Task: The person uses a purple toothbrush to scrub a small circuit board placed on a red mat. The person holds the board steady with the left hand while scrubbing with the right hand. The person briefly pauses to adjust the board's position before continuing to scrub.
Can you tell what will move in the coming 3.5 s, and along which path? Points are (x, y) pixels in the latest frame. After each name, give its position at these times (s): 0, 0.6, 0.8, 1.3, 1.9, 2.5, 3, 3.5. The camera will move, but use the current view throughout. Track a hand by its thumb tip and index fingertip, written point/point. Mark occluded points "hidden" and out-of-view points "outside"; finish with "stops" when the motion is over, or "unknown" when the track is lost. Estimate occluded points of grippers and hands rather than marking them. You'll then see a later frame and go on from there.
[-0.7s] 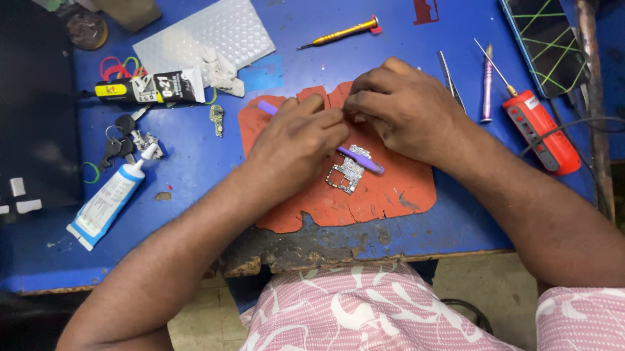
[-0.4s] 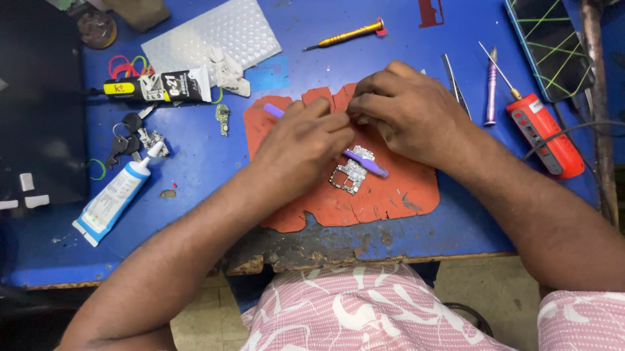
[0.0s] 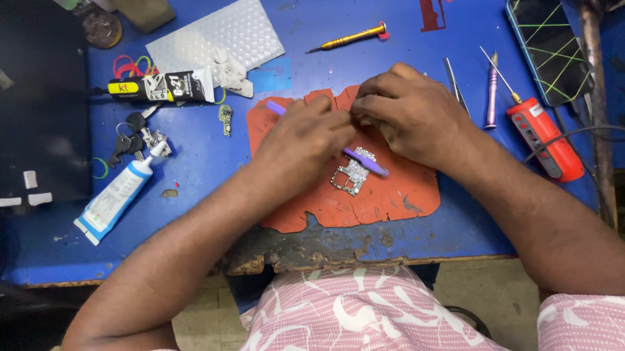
purple toothbrush: (352, 154) (343, 110) (311, 133) (367, 117) (376, 141) (378, 135) (387, 131) (376, 149)
left hand: (338, 144)/(338, 143) (327, 124)/(327, 115) (338, 132)/(332, 130) (323, 115)/(329, 84) (314, 107)/(325, 82) (312, 118)/(326, 99) (314, 119)/(326, 105) (312, 120)/(323, 106)
right hand: (366, 119)/(359, 113) (378, 116)/(359, 101) (361, 134)/(351, 113) (384, 126)/(374, 110) (388, 135)/(390, 120) (402, 117)/(402, 113) (400, 115)/(402, 109) (400, 131)/(401, 126)

